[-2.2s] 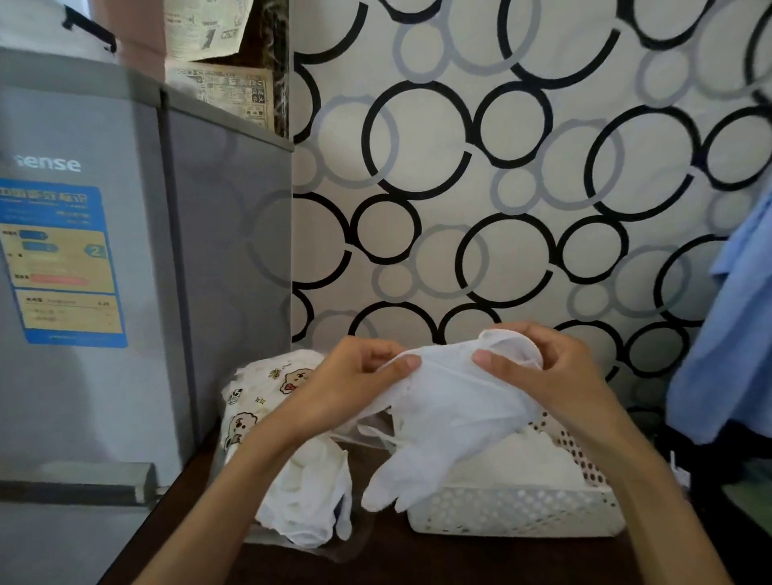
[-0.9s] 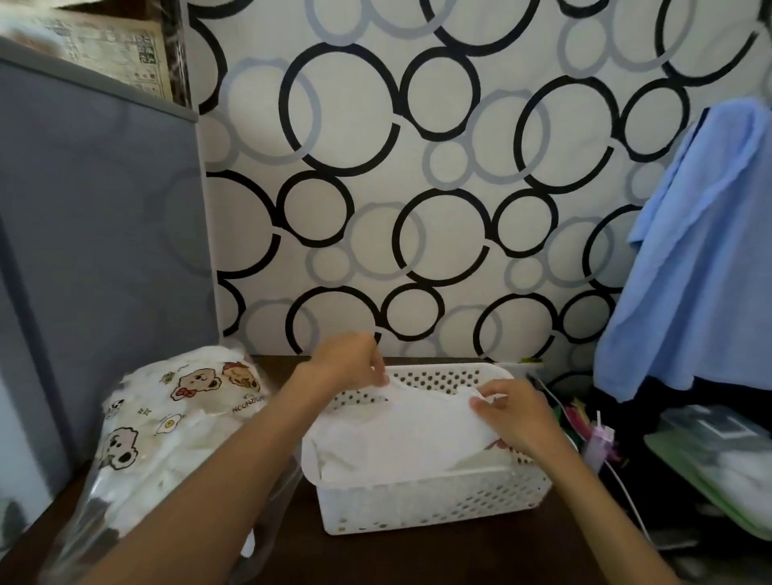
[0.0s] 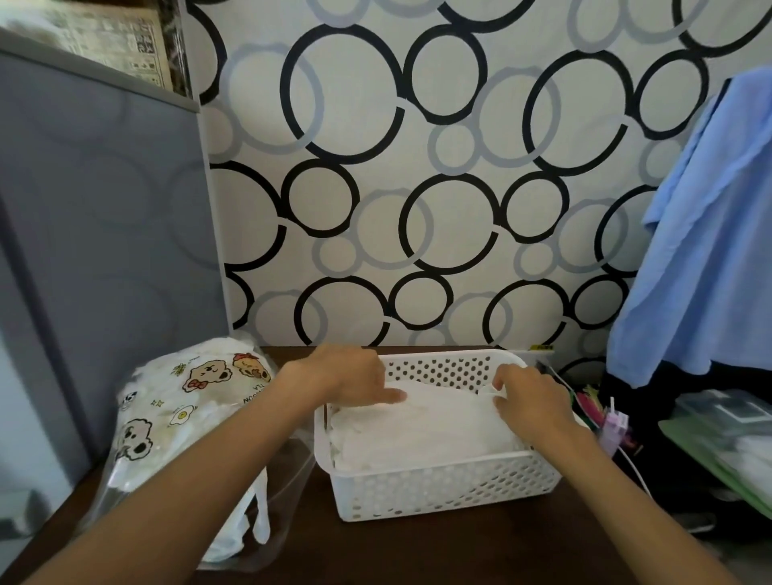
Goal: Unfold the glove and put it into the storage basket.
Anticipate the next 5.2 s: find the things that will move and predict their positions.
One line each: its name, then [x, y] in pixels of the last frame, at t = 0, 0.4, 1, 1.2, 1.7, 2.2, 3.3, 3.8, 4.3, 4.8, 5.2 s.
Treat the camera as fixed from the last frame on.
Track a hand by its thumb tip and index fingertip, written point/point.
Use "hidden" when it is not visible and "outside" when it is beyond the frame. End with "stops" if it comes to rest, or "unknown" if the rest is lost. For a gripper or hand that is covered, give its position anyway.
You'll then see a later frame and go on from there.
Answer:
white glove: [420, 425] [416, 428] [422, 430] [419, 433] [352, 463] stops
white glove: hidden hidden hidden hidden [223, 494] [200, 500] [283, 477] [254, 423] [302, 435] [413, 371] [329, 307]
left hand: [403, 392]/[378, 392] [388, 406]/[385, 407] [385, 464]/[378, 437] [378, 464]/[383, 434] [256, 407]/[256, 412] [198, 438]/[198, 415] [261, 412]/[285, 366] [254, 350]/[251, 368] [270, 346]/[308, 309] [342, 319]/[368, 363] [264, 241]/[299, 260]
right hand: [499, 383]/[496, 373] [453, 404]/[445, 382] [454, 463]/[439, 410] [464, 465]/[441, 419] [385, 399]/[376, 379] [243, 465]/[233, 458] [286, 392]/[257, 407] [280, 416]/[286, 415] [318, 351]/[302, 352] [441, 254]/[441, 287] [390, 222]/[384, 262]

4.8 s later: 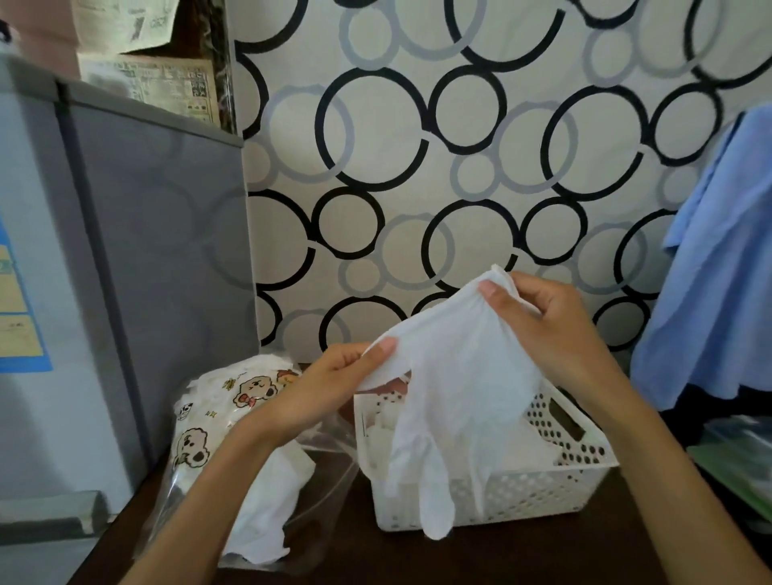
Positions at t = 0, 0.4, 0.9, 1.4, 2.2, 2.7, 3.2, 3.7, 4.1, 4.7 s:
white glove: [458, 386] [387, 327] [442, 430] [458, 438] [433, 455] [459, 459] stops
white glove: hidden hidden hidden hidden hidden [241, 511] [253, 489] [272, 458] [259, 476] [317, 456]
left hand: [392, 338]/[412, 378] [327, 269]/[354, 285] [440, 367]/[426, 374] [431, 444]/[424, 432] [403, 486]/[410, 441] [227, 492]/[244, 472] [228, 488]/[252, 416] [260, 452]/[269, 393] [285, 403]/[280, 402] [265, 441]/[287, 410]
right hand: [481, 281]/[479, 310] [437, 253]/[428, 287] [510, 375]/[502, 389] [529, 421]/[525, 389] [441, 483]/[417, 423] [343, 453]/[320, 429] [271, 458]/[275, 451] [306, 412]/[301, 405] [261, 436]/[302, 396] [354, 420]/[344, 389]

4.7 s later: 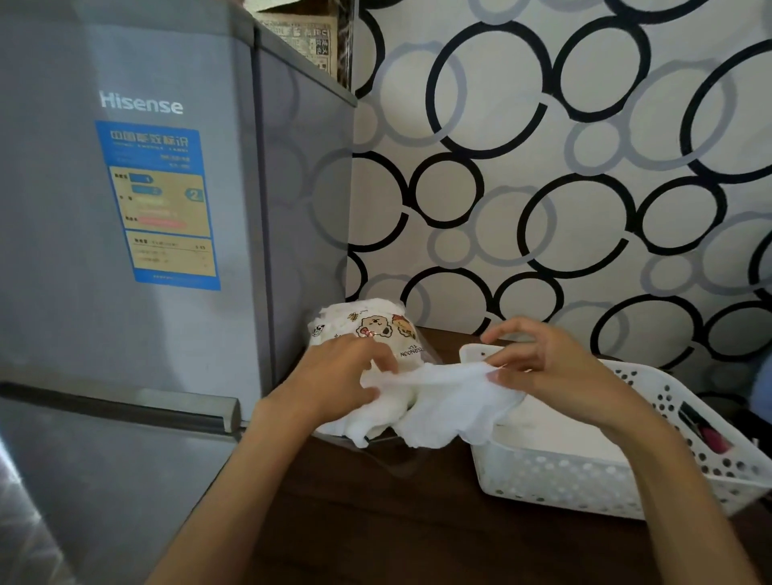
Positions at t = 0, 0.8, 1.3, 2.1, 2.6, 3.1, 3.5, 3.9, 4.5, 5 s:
white glove: [444, 400] [460, 377] [551, 369] [607, 307] [563, 419] [586, 426] stops
left hand: [383, 382]/[403, 358] [423, 308]/[430, 332] [511, 313]/[515, 338] [503, 225]/[510, 256] [535, 358]/[522, 355] [524, 436]/[538, 400] [545, 436]/[548, 422] [499, 411]/[528, 416] [347, 407]/[347, 365] [339, 362]/[363, 365]
right hand: [480, 374]/[474, 343] [510, 302]/[489, 314] [596, 326]/[580, 318] [673, 263]/[703, 245] [638, 395]/[618, 395] [648, 440]/[629, 388] [656, 420]/[629, 383] [632, 470]/[607, 419] [460, 400]/[440, 375] [398, 372]/[397, 374]

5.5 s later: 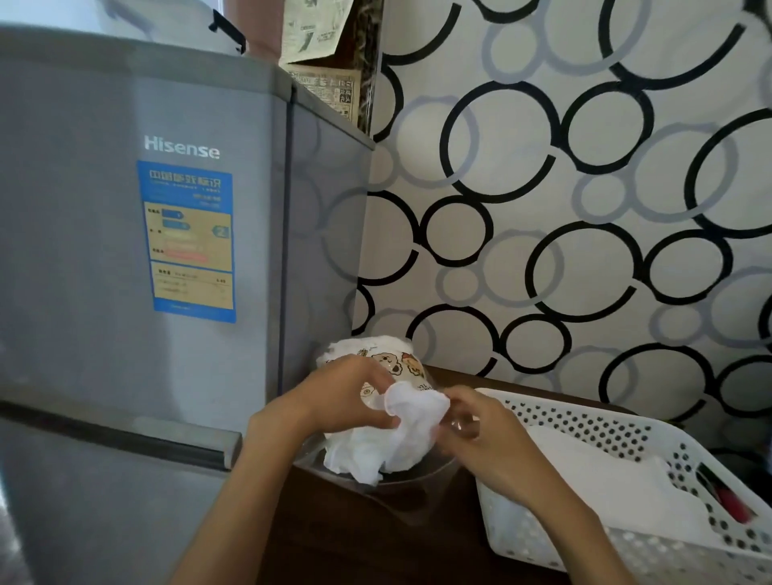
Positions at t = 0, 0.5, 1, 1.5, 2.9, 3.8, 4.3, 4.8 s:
white glove: [408, 425] [415, 446] [449, 445] [513, 394] [563, 391] [689, 361] [583, 454] [610, 483]
left hand: [403, 422]/[402, 406] [399, 428]/[399, 425] [408, 436]/[408, 425] [398, 424]/[402, 412] [517, 328]/[528, 340] [498, 303]/[512, 321] [531, 401]/[529, 402] [584, 425]/[577, 403]
right hand: [428, 420]/[429, 387] [424, 440]/[434, 436] [463, 436]/[448, 399] [565, 344]/[558, 333] [600, 414]/[581, 414] [687, 319]/[666, 318] [645, 452]/[637, 440] [667, 448]/[667, 424]

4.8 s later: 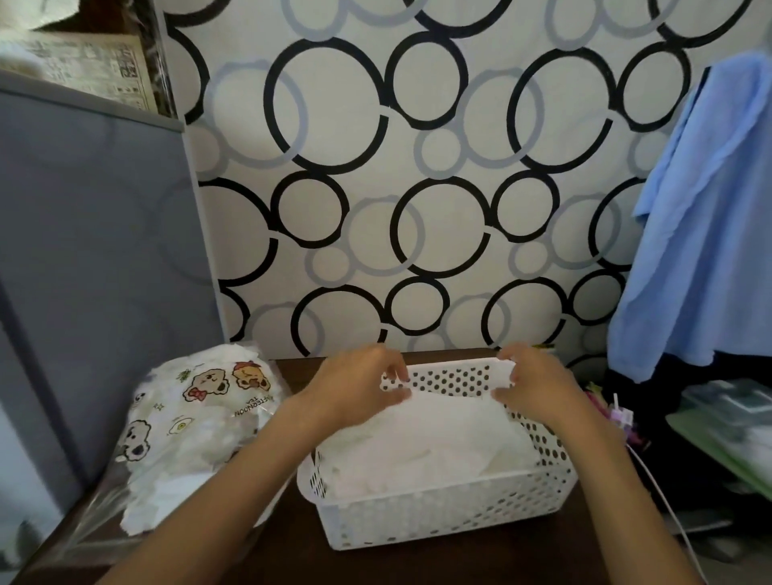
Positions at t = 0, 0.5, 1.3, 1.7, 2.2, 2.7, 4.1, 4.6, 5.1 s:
white glove: [422, 444] [409, 446] [324, 482] stops
white glove: hidden hidden [163, 499] [204, 471] [199, 464] [179, 435] [265, 445] [288, 439] [319, 425]
left hand: [415, 387]/[411, 365] [381, 441]/[392, 393] [171, 447]/[200, 422] [183, 477]/[219, 406] [213, 400]/[222, 400] [160, 352]/[177, 367] [278, 370]/[323, 369] [292, 427]/[293, 421] [273, 376]/[285, 386]
right hand: [493, 385]/[493, 361] [469, 449]/[454, 401] [197, 486]/[208, 471] [243, 415]/[229, 427] [211, 424]/[234, 408] [215, 529]/[192, 481] [272, 366]/[260, 378] [348, 335]/[329, 340] [389, 296]/[381, 294]

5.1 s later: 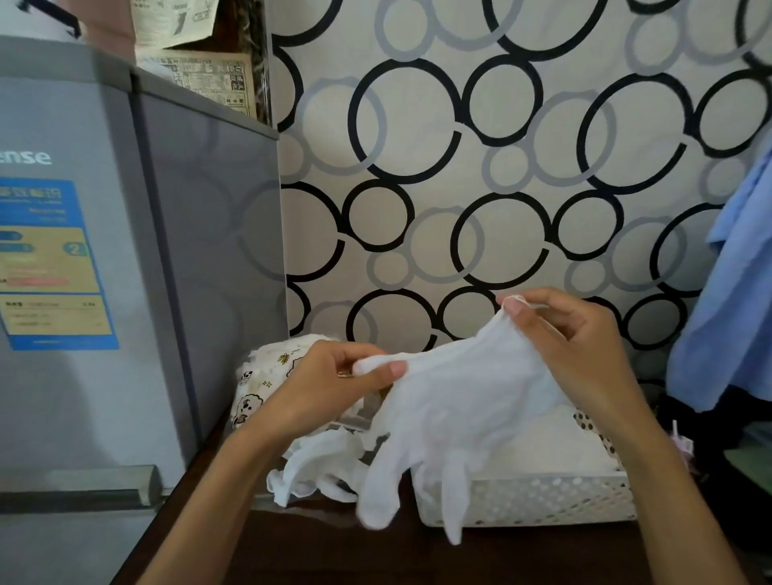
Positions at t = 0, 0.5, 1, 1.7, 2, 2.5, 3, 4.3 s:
white glove: [456, 404] [515, 377] [590, 343] [497, 413] [511, 429] [511, 435] [510, 442] [510, 442]
white glove: [320, 464] [320, 464] [320, 464] [320, 464] [320, 464] [320, 464] [320, 464] [331, 431]
left hand: [403, 361]/[409, 370] [432, 324]/[458, 342] [485, 310]/[502, 325] [470, 349]/[465, 359] [497, 366]/[480, 359] [485, 471]/[484, 394] [455, 438]/[446, 406] [299, 346]/[303, 378]
right hand: [509, 299]/[499, 298] [572, 287]/[567, 293] [571, 231]/[569, 238] [555, 361]/[556, 369] [567, 375]/[571, 380] [536, 467]/[512, 403] [542, 431]/[526, 378] [349, 387]/[341, 387]

